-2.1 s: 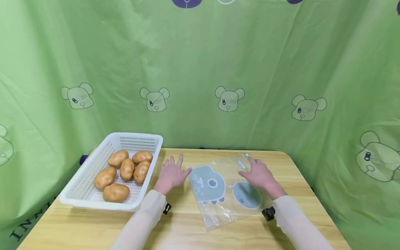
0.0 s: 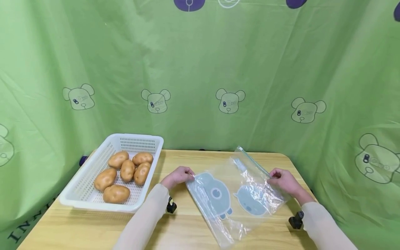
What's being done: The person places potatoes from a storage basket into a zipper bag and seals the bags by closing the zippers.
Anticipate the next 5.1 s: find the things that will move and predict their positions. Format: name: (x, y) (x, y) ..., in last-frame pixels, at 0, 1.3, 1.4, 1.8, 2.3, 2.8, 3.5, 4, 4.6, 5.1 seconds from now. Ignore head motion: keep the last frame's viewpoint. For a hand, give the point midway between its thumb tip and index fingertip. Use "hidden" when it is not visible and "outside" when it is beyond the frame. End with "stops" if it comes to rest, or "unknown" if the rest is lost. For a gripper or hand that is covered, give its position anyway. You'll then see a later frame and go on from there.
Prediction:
clear zipper bag with blue print: (233, 196) (229, 190) (227, 190) (224, 189) (234, 192) (236, 196) (234, 197) (231, 179) (230, 176) (227, 174)
left hand: (204, 177) (213, 157) (214, 153) (216, 155) (215, 167) (211, 158) (216, 167) (215, 166) (218, 170) (219, 168)
right hand: (276, 178) (264, 152) (262, 152) (255, 149) (246, 142) (239, 148) (231, 151) (224, 153) (222, 150) (221, 153)

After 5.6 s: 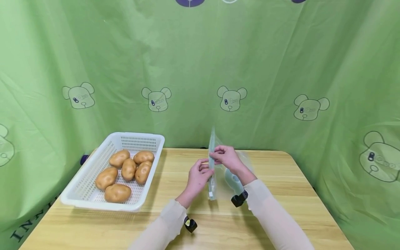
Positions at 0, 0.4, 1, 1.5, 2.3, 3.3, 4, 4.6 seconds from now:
clear zipper bag with blue print: (228, 172) (227, 172) (221, 168) (218, 168) (219, 170) (223, 170) (226, 171) (228, 172)
left hand: (221, 164) (216, 164) (207, 162) (199, 161) (197, 165) (195, 164) (204, 164) (190, 151)
right hand: (220, 153) (219, 154) (222, 153) (226, 153) (233, 149) (243, 146) (239, 149) (240, 151)

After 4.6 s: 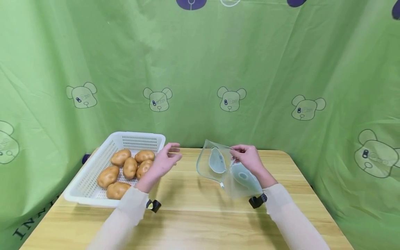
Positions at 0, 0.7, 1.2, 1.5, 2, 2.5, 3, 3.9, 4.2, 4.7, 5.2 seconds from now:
small brown potato: (130, 168) (130, 168) (130, 168) (130, 168) (130, 169) (131, 169) (129, 164) (147, 146) (167, 150) (193, 158) (209, 162)
left hand: (191, 149) (159, 150) (151, 157) (147, 159) (147, 164) (147, 165) (145, 159) (161, 140) (180, 145) (205, 151) (221, 155)

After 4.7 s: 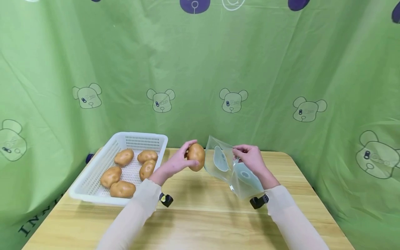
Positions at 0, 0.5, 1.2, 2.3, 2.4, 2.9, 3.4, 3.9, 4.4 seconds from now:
small brown potato: (196, 157) (211, 161) (210, 161) (226, 166) stops
left hand: (207, 151) (223, 155) (221, 156) (224, 159) (225, 159) (205, 151) (173, 147) (164, 155) (163, 160)

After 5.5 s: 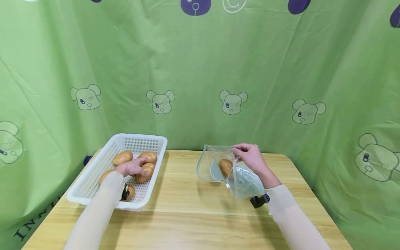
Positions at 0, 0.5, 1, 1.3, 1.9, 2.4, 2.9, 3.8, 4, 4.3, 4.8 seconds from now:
oval brown potato: (145, 173) (143, 172) (141, 162) (139, 151) (161, 143) (183, 150) (204, 160) (212, 167) (213, 169) (219, 173) (223, 173)
left hand: (160, 166) (157, 166) (155, 156) (152, 145) (172, 137) (194, 144) (214, 154) (223, 161) (225, 163) (227, 167) (225, 169)

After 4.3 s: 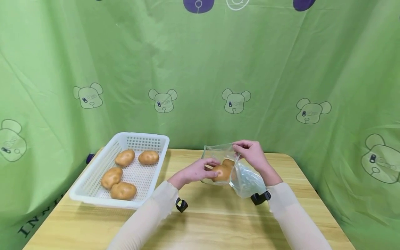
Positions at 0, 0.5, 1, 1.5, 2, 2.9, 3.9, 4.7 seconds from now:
left hand: (229, 167) (227, 169) (211, 166) (175, 164) (155, 173) (144, 182) (142, 187) (144, 180)

